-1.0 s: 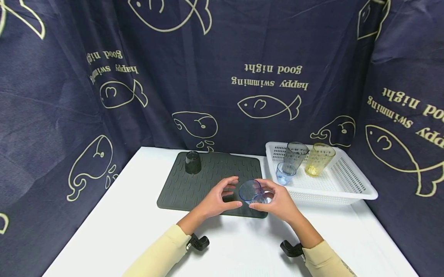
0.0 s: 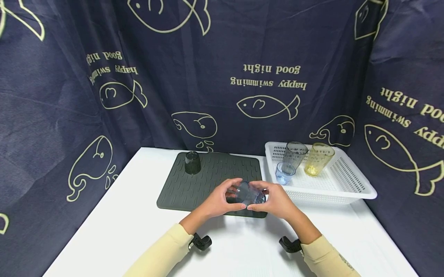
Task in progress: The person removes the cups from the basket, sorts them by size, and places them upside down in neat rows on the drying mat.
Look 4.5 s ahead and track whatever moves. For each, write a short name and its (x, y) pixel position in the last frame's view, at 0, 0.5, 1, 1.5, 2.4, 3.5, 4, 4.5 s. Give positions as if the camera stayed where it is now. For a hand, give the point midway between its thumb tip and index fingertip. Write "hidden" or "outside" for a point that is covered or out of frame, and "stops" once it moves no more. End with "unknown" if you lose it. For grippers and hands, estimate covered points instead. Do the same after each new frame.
small blue transparent cup: (249, 194) (249, 194) (248, 193) (247, 193) (245, 195) (236, 184) (231, 175) (228, 168)
left hand: (244, 193) (246, 194) (242, 192) (239, 193) (237, 194) (209, 190) (189, 190) (170, 194)
right hand: (249, 197) (248, 198) (250, 194) (252, 195) (250, 196) (240, 185) (236, 175) (233, 168)

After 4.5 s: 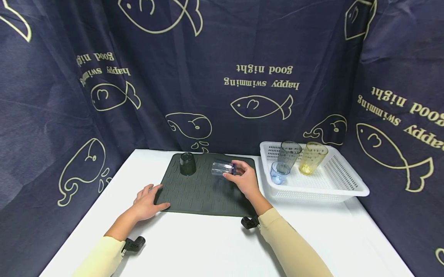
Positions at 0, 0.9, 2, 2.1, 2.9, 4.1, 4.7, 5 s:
small blue transparent cup: (223, 168) (221, 163) (219, 162) (219, 163) (216, 164) stops
right hand: (228, 169) (225, 161) (218, 156) (218, 156) (214, 160) stops

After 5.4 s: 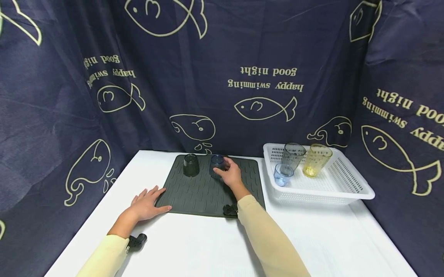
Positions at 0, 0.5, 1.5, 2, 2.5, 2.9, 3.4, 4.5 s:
right hand: (220, 164) (228, 173) (261, 194) (281, 194) (295, 182) (300, 172) (296, 166) (290, 169)

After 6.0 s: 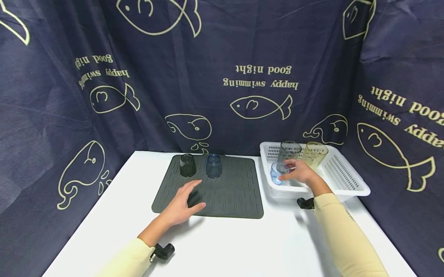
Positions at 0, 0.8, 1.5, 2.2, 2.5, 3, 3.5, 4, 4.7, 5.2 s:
small blue transparent cup: (280, 174) (279, 174) (281, 171) (281, 168) (278, 170) (269, 180) (255, 190) (249, 192) (247, 192) (245, 192)
left hand: (203, 193) (221, 193) (225, 189) (227, 189) (227, 188) (230, 186) (234, 188) (235, 190) (239, 191) (240, 192)
right hand: (282, 171) (281, 173) (283, 169) (282, 165) (279, 167) (267, 180) (255, 191) (249, 193) (245, 194) (242, 196)

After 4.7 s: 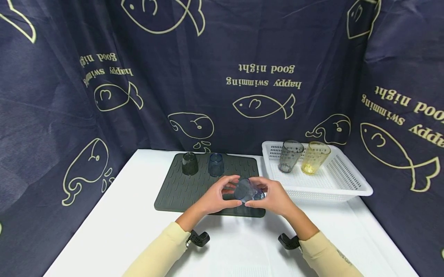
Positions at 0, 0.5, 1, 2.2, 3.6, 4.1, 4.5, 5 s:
small blue transparent cup: (249, 191) (247, 191) (246, 191) (240, 190) (238, 170) stops
left hand: (241, 190) (242, 191) (239, 190) (230, 189) (184, 188) (170, 191) (168, 196) (168, 199)
right hand: (247, 193) (244, 195) (245, 193) (244, 190) (240, 171) (241, 169) stops

